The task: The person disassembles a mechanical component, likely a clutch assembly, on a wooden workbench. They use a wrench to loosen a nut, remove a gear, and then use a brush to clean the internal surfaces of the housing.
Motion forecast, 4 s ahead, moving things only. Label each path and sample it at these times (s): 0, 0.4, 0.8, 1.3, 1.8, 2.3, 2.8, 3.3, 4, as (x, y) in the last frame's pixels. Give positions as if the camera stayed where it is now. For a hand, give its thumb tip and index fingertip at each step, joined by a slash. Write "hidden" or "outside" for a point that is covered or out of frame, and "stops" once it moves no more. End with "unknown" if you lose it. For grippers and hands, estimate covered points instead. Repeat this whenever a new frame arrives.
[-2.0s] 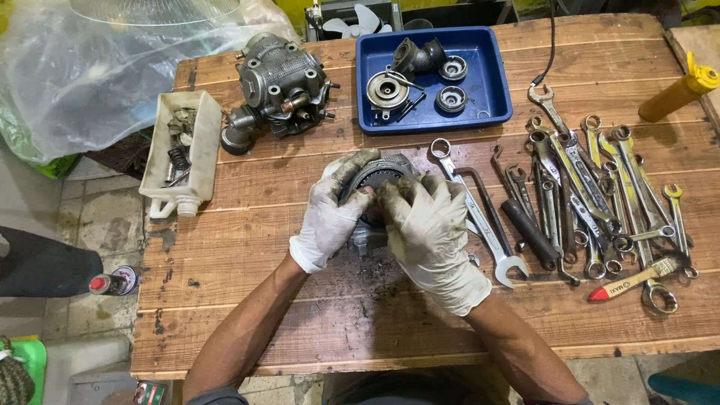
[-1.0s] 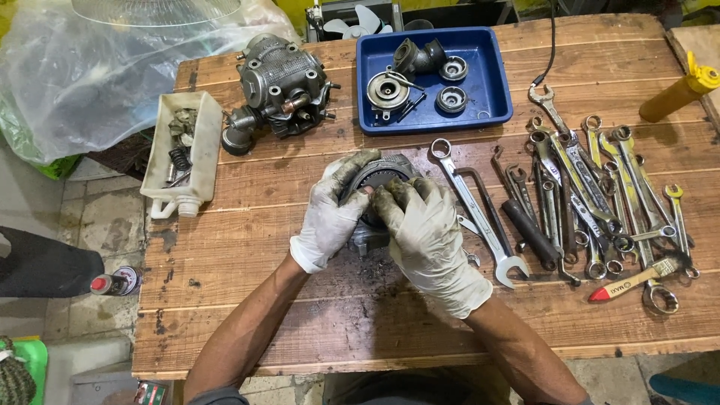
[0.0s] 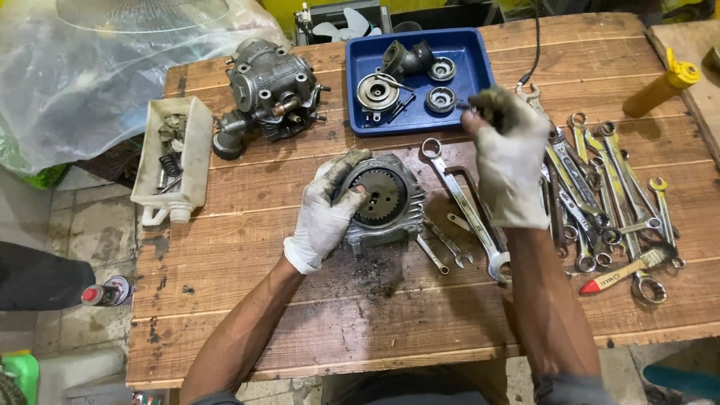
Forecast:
small dark bolt: (464, 106) (457, 109) (453, 112) stops
left hand: (370, 188)/(366, 154) (370, 189)/(366, 152) (370, 187)/(366, 151) (370, 191)/(368, 155) (370, 189)/(364, 152) (366, 203)/(361, 145) (371, 203)/(362, 145) (377, 190)/(366, 153) (383, 188)/(375, 156)
right hand: (461, 115)/(467, 97) (463, 102)/(466, 95) (463, 103)/(464, 100) (404, 182)/(405, 174) (386, 223)/(390, 190) (387, 218)/(393, 185) (385, 213)/(394, 184) (418, 197)/(415, 181) (449, 262)/(450, 249)

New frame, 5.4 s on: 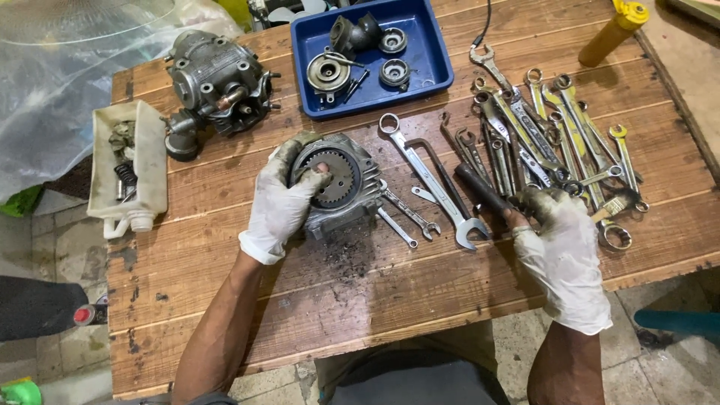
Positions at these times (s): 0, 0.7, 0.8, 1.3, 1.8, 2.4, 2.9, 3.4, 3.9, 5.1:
right hand: (511, 214)/(521, 193) (543, 172)/(545, 163) (562, 165)/(566, 159) (549, 182)/(549, 173) (491, 154)/(487, 144) (479, 129)/(466, 125) (474, 127)/(465, 125) (472, 123)/(461, 119) (451, 107)/(447, 106) (468, 96)/(477, 76)

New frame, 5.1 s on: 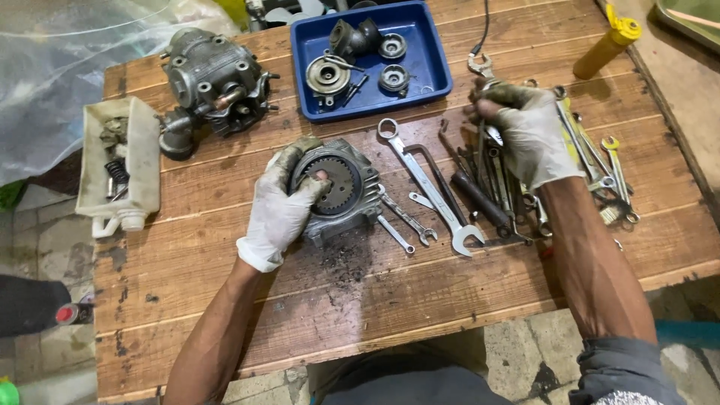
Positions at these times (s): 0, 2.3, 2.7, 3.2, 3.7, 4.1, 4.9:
finned grey metal housing: (335, 190) hidden (311, 228) (324, 197) (326, 199) (335, 200) (320, 203)
dark toothed gear: (330, 185) hidden hidden (322, 191) (327, 193) (337, 192) (320, 196)
left hand: (332, 175)/(318, 143) (306, 178)/(308, 150) (326, 175)/(316, 150) (328, 175)/(314, 142) (330, 172)/(318, 145) (335, 174)/(325, 148) (322, 174)/(316, 150)
right hand: (467, 105)/(476, 86) (389, 161)/(348, 171) (419, 163)/(360, 175) (378, 175)/(349, 169) (400, 201)/(383, 185) (400, 211)/(393, 195) (347, 223)/(352, 218)

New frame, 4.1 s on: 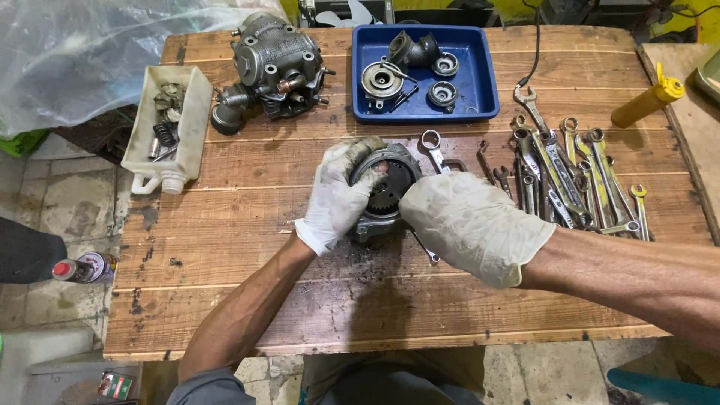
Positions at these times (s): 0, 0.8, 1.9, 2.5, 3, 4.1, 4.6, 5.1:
finned grey metal housing: (382, 192) (366, 193) (368, 194) (372, 190) (374, 190) (368, 193) (375, 193) (377, 194)
dark toothed gear: (386, 186) (368, 186) (370, 195) (374, 186) (377, 185) (368, 189) (376, 186) (378, 187)
left hand: (387, 167)/(382, 142) (375, 166)/(373, 142) (377, 174)/(375, 146) (368, 165)/(367, 141) (370, 167)/(372, 142) (371, 175)/(370, 137) (375, 174)/(374, 134) (380, 169)/(376, 144)
right hand: (433, 216)/(428, 201) (385, 217)/(389, 215) (432, 197)/(423, 202) (462, 200)/(455, 205) (454, 215)/(448, 219) (451, 214)/(444, 219) (441, 195)/(435, 202) (430, 206)/(426, 207)

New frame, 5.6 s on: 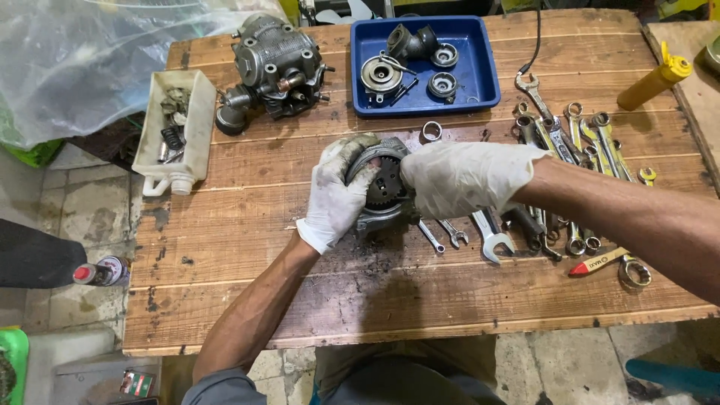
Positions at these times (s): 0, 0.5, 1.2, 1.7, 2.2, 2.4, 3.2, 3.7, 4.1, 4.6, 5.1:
right hand: (433, 196)/(430, 191) (409, 183)/(412, 177) (420, 197)/(430, 192) (427, 192)/(437, 197) (431, 213)/(439, 205) (433, 214)/(439, 205) (414, 194)/(428, 201) (419, 195)/(423, 188) (432, 199)/(430, 179) (428, 219)/(440, 206) (427, 208)/(428, 207)

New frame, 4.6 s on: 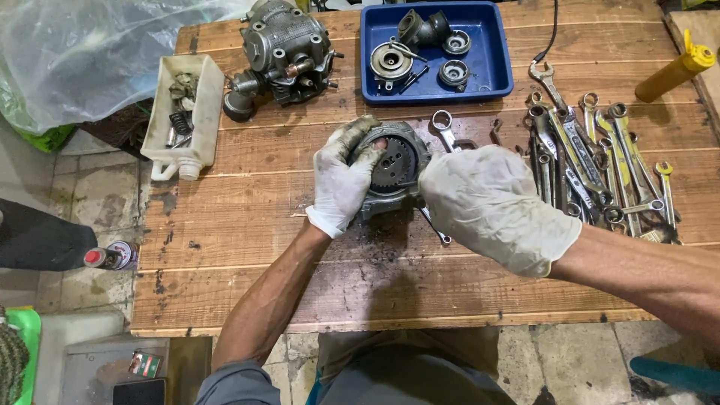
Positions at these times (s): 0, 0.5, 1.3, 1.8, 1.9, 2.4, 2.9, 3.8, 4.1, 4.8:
finned grey metal housing: (390, 170) (389, 171) (384, 171) (379, 176) (379, 175) (390, 167) (393, 164) (393, 164) (390, 166) (372, 196)
dark toothed gear: (390, 161) (388, 162) (386, 165) (381, 171) (380, 170) (387, 160) (390, 156) (389, 155) (389, 159) hidden
thin metal rod tool with bent tip: hidden hidden hidden hidden hidden (429, 162) (448, 147) (446, 149) hidden hidden
right hand: (436, 206)/(448, 194) (435, 195)/(436, 194) (448, 148)/(455, 182) (397, 151)/(417, 168) (404, 151)/(417, 173) (430, 154)/(418, 107) (446, 151)/(465, 119) (458, 131)/(459, 101) (396, 89)/(371, 67) (380, 157)/(376, 135)

